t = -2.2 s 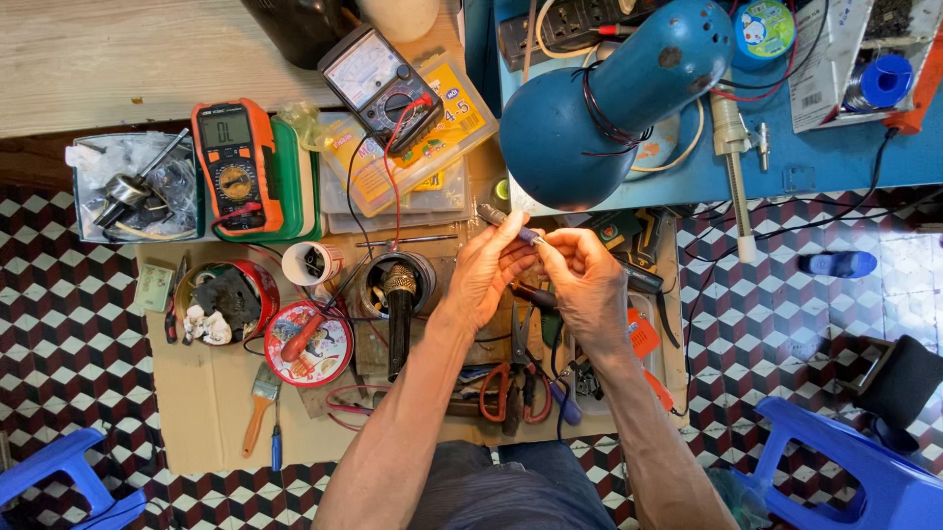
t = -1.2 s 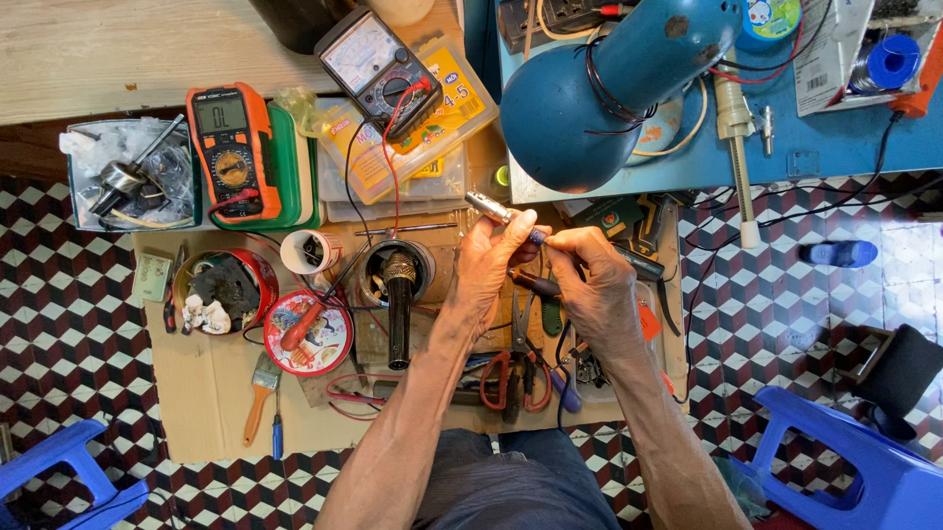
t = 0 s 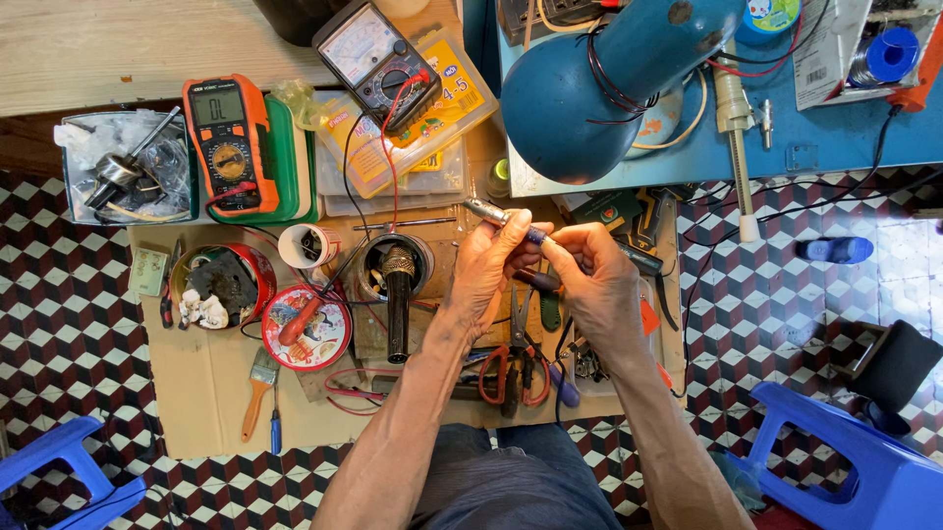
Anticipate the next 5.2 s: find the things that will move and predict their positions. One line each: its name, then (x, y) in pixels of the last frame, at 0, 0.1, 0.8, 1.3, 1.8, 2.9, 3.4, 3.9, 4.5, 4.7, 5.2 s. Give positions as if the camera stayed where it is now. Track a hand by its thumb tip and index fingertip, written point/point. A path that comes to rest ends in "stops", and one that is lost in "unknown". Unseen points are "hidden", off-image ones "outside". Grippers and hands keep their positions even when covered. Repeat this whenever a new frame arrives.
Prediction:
left hand: (522, 216)/(535, 219) (517, 217)/(527, 213) (510, 236)/(518, 220) (519, 235)/(520, 232) (527, 233)/(526, 228) (536, 232)/(547, 238) (550, 230)/(555, 236) (534, 214)/(535, 226) (526, 211)/(526, 226) stops
right hand: (550, 248)/(552, 245) (558, 251)/(552, 240) (538, 259)/(539, 253) (540, 265)/(541, 250) (553, 259)/(551, 257) (561, 250)/(562, 253) (570, 247)/(573, 249) (561, 239)/(551, 238) (553, 248)/(554, 240) (542, 260)/(553, 239) (546, 250)/(548, 238)

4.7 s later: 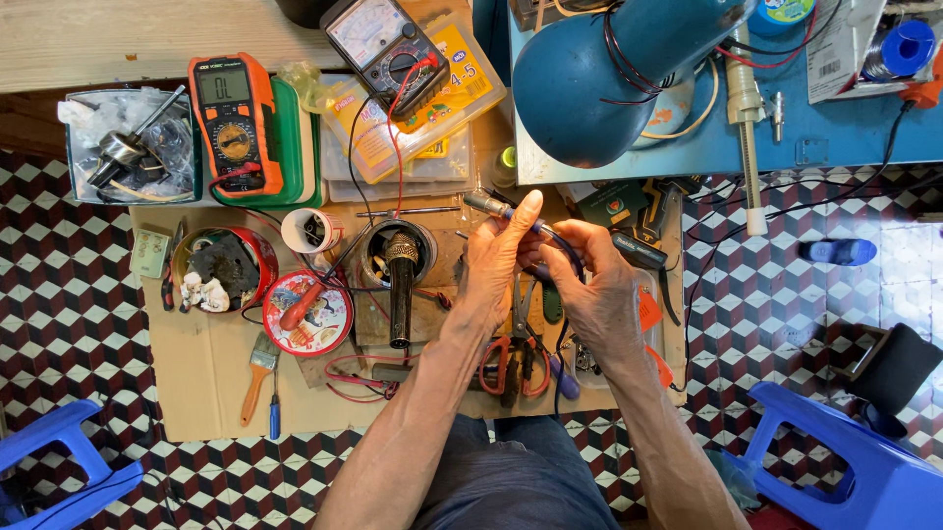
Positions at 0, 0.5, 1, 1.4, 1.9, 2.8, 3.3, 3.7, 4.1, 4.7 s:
black cable with silver and blue plug: (517, 215) (517, 214) (521, 213) (525, 215) (522, 216) (523, 237) (550, 250) (553, 248) (556, 249) (558, 254)
left hand: (530, 205)/(531, 221) (534, 205)/(533, 221) (537, 204)/(537, 224) (543, 210)/(545, 230) (539, 209)/(542, 232) (518, 264)/(533, 246) (518, 253)/(527, 259) (534, 274)/(525, 265) stops
right hand: (547, 252)/(558, 232) (551, 242)/(554, 231) (555, 244)/(556, 229) (557, 244)/(559, 236) (560, 246)/(563, 242) (579, 242)/(566, 232) (556, 243)/(552, 248) (557, 243)/(555, 245) (558, 245)/(553, 248) (563, 251)/(556, 251)

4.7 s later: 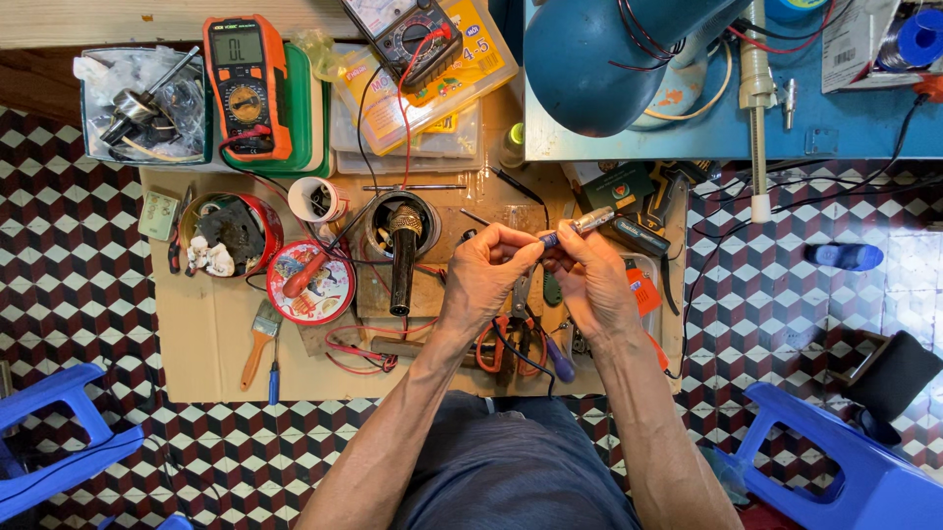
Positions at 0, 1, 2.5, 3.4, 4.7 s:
black cable with silver and blue plug: (563, 233) (571, 227) (571, 229) (568, 211) (520, 231)
left hand: (536, 247)/(533, 247) (539, 240)/(535, 242) (551, 237)/(544, 236) (544, 229)/(553, 216) (529, 271)/(530, 238)
right hand: (568, 230)/(561, 230) (569, 227)/(569, 216) (571, 223)/(571, 229) (570, 205)/(560, 211) (553, 291)/(533, 290)

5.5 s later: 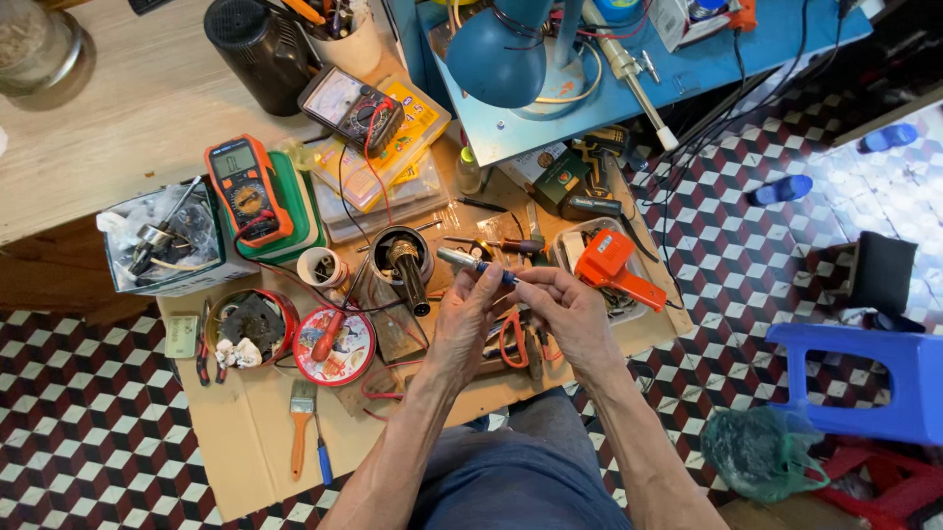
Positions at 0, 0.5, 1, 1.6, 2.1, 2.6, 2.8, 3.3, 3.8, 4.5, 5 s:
black cable with silver and blue plug: (488, 269) (486, 282) (493, 285) (497, 275) (475, 230) (466, 189) (461, 184) (463, 181) (465, 181) (464, 189) (470, 187)
left hand: (489, 269)/(500, 269) (496, 287)/(500, 282) (504, 285)/(505, 289) (513, 292)/(515, 285) (492, 257)/(496, 234) (478, 217)/(476, 190) (475, 208)/(475, 186) (475, 202)/(476, 185) (477, 200)/(482, 186) (467, 208)/(471, 191) (469, 207)/(476, 193)
right hand: (527, 289)/(519, 280) (525, 301)/(523, 298) (525, 309)/(525, 305) (535, 301)/(533, 299) (507, 257)/(502, 251) (493, 214)/(489, 206) (488, 207)/(494, 198) (487, 204)/(486, 199) (489, 202)/(488, 197) (496, 203)/(486, 206) (491, 204)/(484, 204)

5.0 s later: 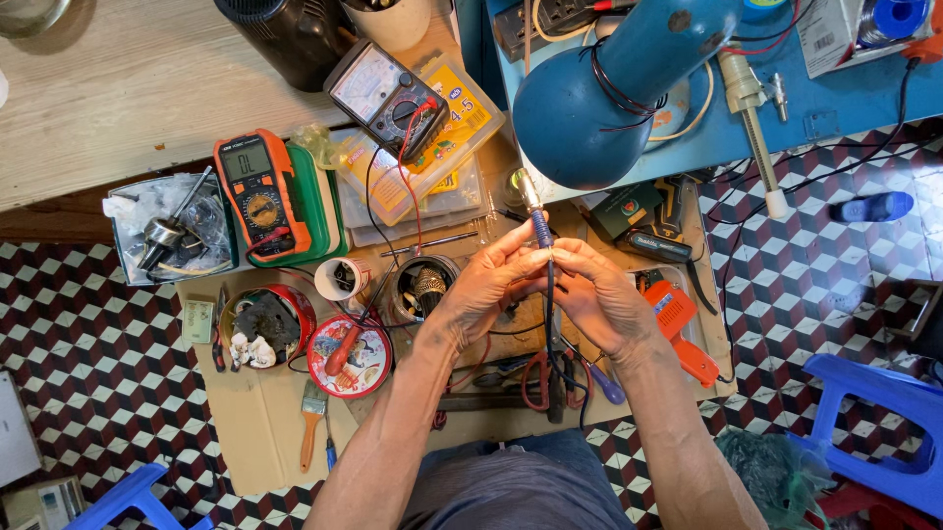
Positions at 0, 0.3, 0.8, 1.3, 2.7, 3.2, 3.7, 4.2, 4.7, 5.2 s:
black cable with silver and blue plug: (539, 221) (538, 221) (541, 221) (543, 219) (527, 228) (525, 233) (523, 236) (524, 239) (541, 323) (485, 325)
left hand: (536, 253)/(544, 219) (535, 254)/(546, 221) (538, 255)/(545, 219) (546, 258)/(551, 218) (536, 264)/(528, 224) (537, 265)/(529, 228) (533, 264)/(530, 231) (531, 267)/(522, 236) (548, 352)/(546, 323) (491, 328)/(497, 327)
right hand: (563, 254)/(554, 248) (559, 251)/(552, 248) (559, 251)/(551, 247) (564, 250)/(554, 250) (550, 260)/(548, 257) (552, 268)/(546, 261) (566, 278)/(547, 264) (554, 283)/(546, 267) (564, 355)/(557, 349) (563, 351)/(554, 353)

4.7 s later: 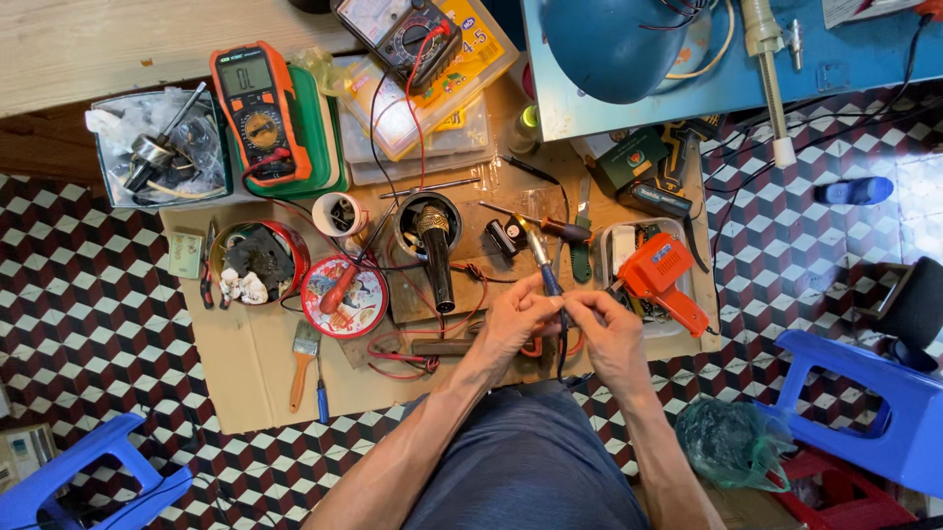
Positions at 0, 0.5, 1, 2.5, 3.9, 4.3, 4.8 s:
black cable with silver and blue plug: (548, 274) (487, 284) (494, 283) (524, 302) (544, 316) stops
red-handled scissors: (539, 306) (539, 306) (539, 306) (568, 289) (583, 286) (594, 278) (575, 287)
left hand: (555, 301)/(552, 277) (493, 286)/(499, 287) (536, 317)/(544, 315) (521, 307)/(516, 298) (528, 289)/(532, 278) (534, 270)/(538, 267) (557, 228)/(556, 224)
right hand: (571, 304)/(563, 299) (566, 306)/(557, 310) (554, 331)/(557, 325) (549, 323)/(564, 313) (564, 307)/(600, 298) (563, 308)/(581, 295) (556, 306)/(558, 326)

